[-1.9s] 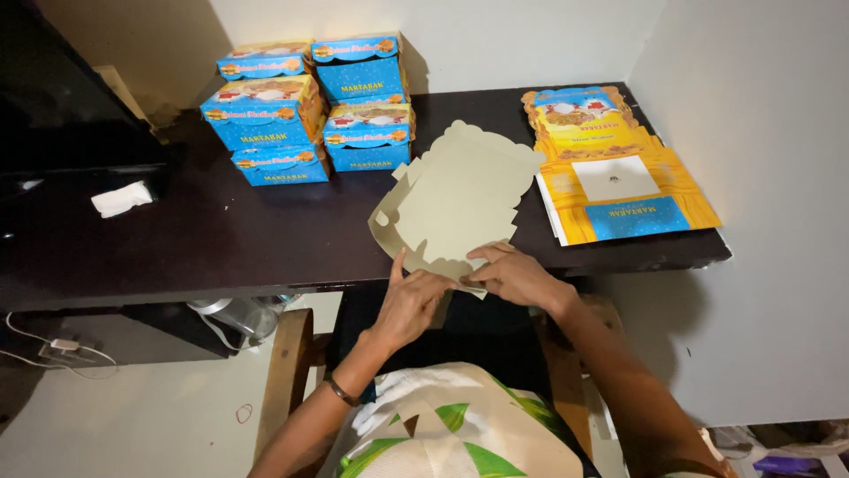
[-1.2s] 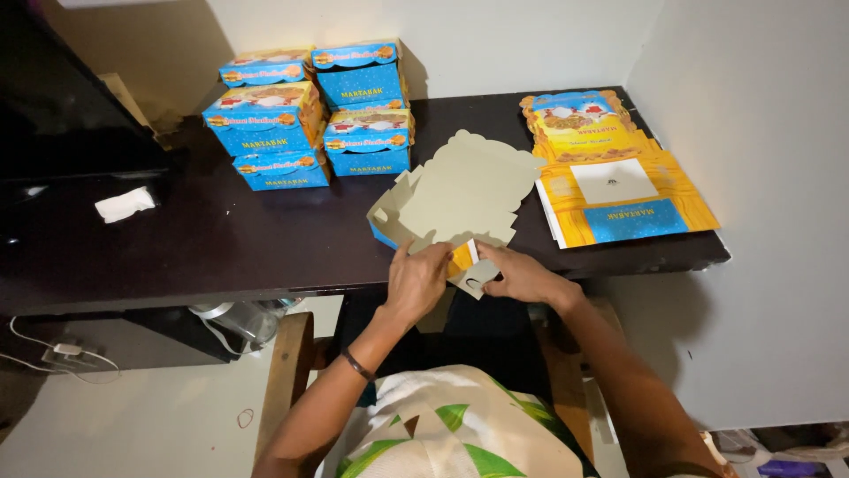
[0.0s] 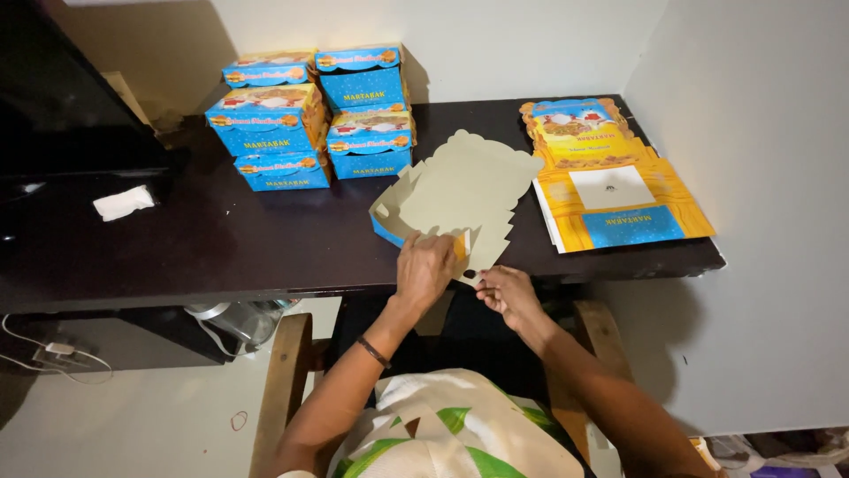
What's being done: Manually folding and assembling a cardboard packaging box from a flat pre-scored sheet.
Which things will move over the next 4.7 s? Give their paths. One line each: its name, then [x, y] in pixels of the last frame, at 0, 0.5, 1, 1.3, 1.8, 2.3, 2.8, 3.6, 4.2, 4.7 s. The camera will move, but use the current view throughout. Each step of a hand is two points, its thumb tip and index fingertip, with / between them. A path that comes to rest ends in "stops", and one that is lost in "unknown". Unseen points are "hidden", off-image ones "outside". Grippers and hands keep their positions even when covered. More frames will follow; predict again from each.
right hand: [481, 273]/[485, 276] [479, 269]/[486, 271] [477, 264]/[487, 264] [474, 259]/[486, 255] [460, 255]/[480, 248] [458, 254]/[479, 246] [454, 251]/[475, 242] [465, 261]/[481, 245] [458, 257]/[474, 241] [459, 256]/[473, 240]

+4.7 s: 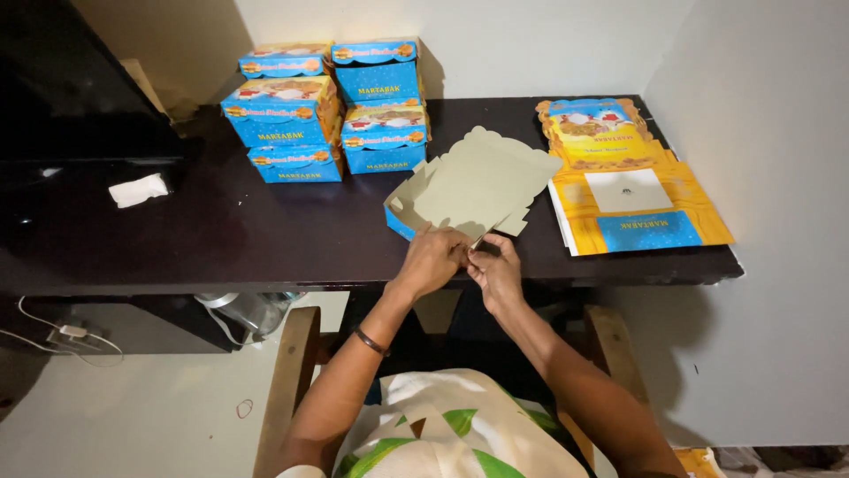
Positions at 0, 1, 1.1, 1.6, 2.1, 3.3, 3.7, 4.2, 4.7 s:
blue and yellow cardboard box blank with beige inside: [470, 194] [466, 193] [461, 195] [440, 212] [420, 231] [434, 227] stops
left hand: [463, 250]/[472, 247] [454, 247]/[455, 246] [448, 245]/[442, 243] [388, 262]/[388, 258] [326, 263]/[328, 239] [347, 264]/[350, 239] [360, 270]/[358, 251] [400, 274]/[401, 258] [399, 272]/[401, 271]
right hand: [470, 253]/[485, 237] [519, 229]/[521, 219] [526, 225]/[527, 216] [529, 228]/[525, 219] [512, 240]/[517, 226] [505, 230]/[496, 216] [522, 230]/[524, 214] [435, 299]/[429, 266] [438, 265]/[430, 262]

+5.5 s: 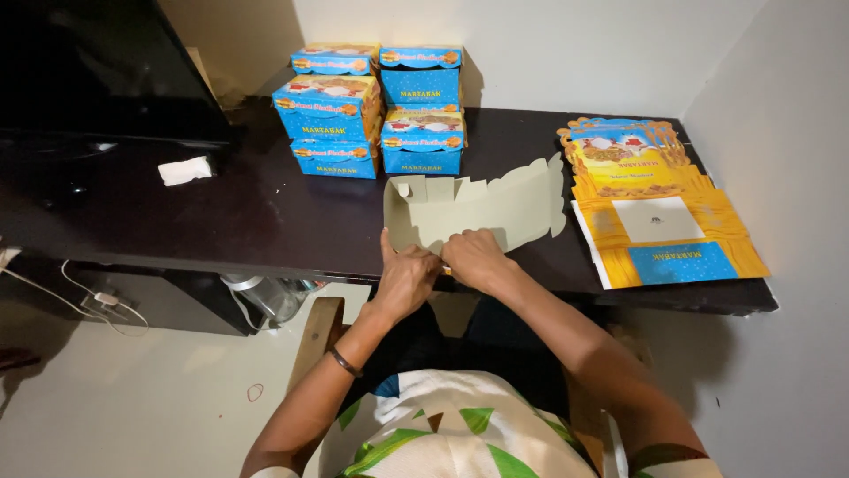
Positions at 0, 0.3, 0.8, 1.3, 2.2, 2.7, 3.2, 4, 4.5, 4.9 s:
blue and yellow cardboard box blank with beige inside: [468, 216] [468, 214] [486, 224] [486, 220] [500, 219] [499, 229] [493, 241] [472, 250] stops
left hand: [439, 267]/[439, 272] [438, 267]/[439, 267] [451, 276]/[455, 274] [487, 283]/[495, 281] [486, 261]/[490, 253] [425, 204]/[423, 181] [432, 242]/[431, 244] [446, 223]/[439, 211] [432, 222]/[440, 221] [424, 225]/[434, 226]
right hand: [457, 261]/[459, 265] [473, 239]/[466, 236] [497, 244]/[532, 225] [509, 251]/[529, 222] [533, 249]/[537, 256] [549, 246]/[542, 260] [540, 254]/[545, 247] [531, 249]/[525, 232] [520, 249]/[515, 224] [522, 233]/[519, 218]

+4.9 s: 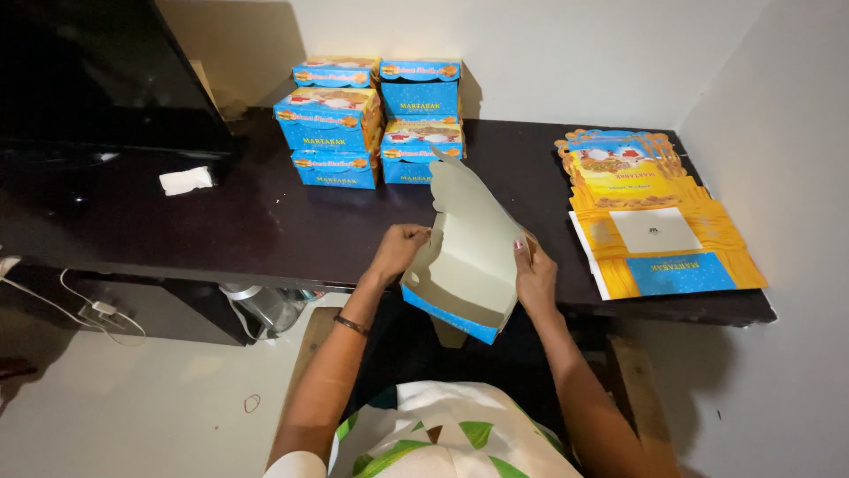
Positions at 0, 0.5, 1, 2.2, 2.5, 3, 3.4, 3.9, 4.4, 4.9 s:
blue and yellow cardboard box blank with beige inside: [468, 256] [475, 237] [481, 250] [483, 254] [481, 258] [486, 256] [501, 262] [502, 262] [502, 255] [502, 254]
left hand: [423, 235]/[433, 236] [423, 236]/[428, 232] [416, 242]/[421, 237] [432, 253]/[444, 245] [430, 248]/[438, 243] [435, 243]/[442, 235] [457, 250]/[459, 236] [451, 249]/[462, 231] [444, 258]/[456, 241] [444, 258]/[453, 245]
right hand: [520, 243]/[517, 228] [516, 211]/[525, 203] [556, 254]/[557, 247] [524, 282]/[530, 263] [529, 283]/[531, 263] [531, 273]/[531, 255] [551, 272]/[549, 258] [552, 273]/[549, 259] [554, 275]/[563, 249] [552, 274]/[550, 251]

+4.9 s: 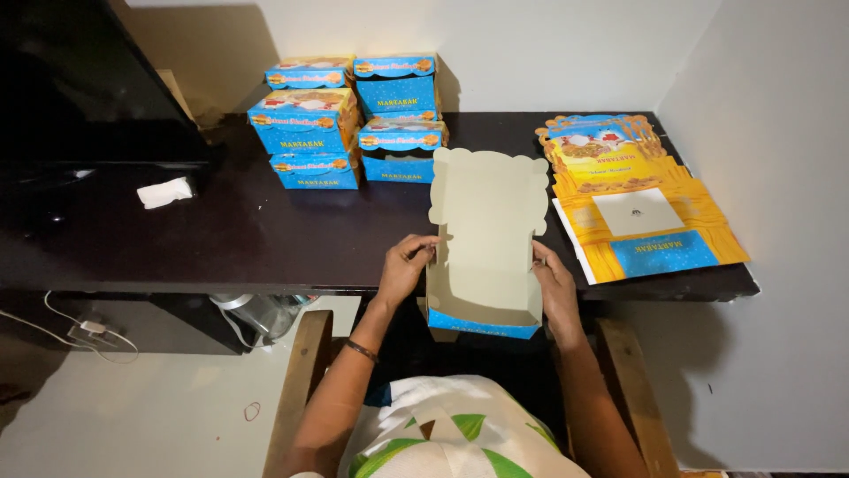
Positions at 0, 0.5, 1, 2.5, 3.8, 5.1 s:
blue and yellow cardboard box blank with beige inside: [487, 246] [487, 245] [487, 244] [489, 253] [486, 265] [455, 229]
left hand: [429, 253]/[438, 240] [435, 252]/[447, 241] [434, 251]/[446, 242] [429, 260]/[433, 248] [422, 262]/[430, 256] [399, 230]/[399, 225]
right hand: [536, 262]/[534, 240] [535, 266]/[534, 243] [535, 265]/[534, 248] [538, 264]/[538, 249] [533, 266]/[537, 251] [505, 230]/[504, 217]

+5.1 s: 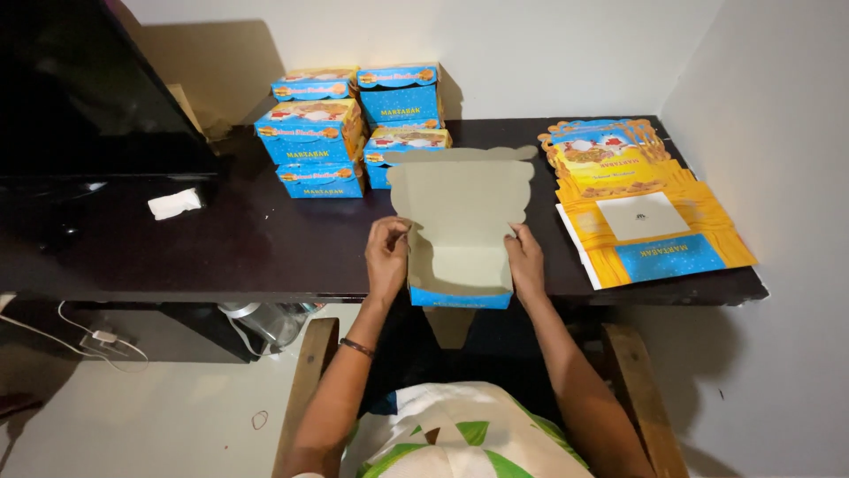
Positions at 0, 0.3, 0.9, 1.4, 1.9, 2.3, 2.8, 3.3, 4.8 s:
left hand: [403, 237]/[403, 232] [405, 243]/[408, 237] [407, 241]/[410, 238] [407, 233]/[411, 228] [406, 230]/[408, 223] [480, 231]/[480, 223] [509, 248]/[503, 242] [506, 248]/[500, 247] [502, 259]/[501, 254]
right hand: [509, 236]/[508, 223] [508, 237]/[507, 223] [508, 231]/[505, 227] [504, 234]/[503, 229] [499, 236]/[500, 232] [499, 238]/[500, 233] [506, 236]/[504, 232] [504, 237]/[506, 233] [508, 259]/[514, 266]

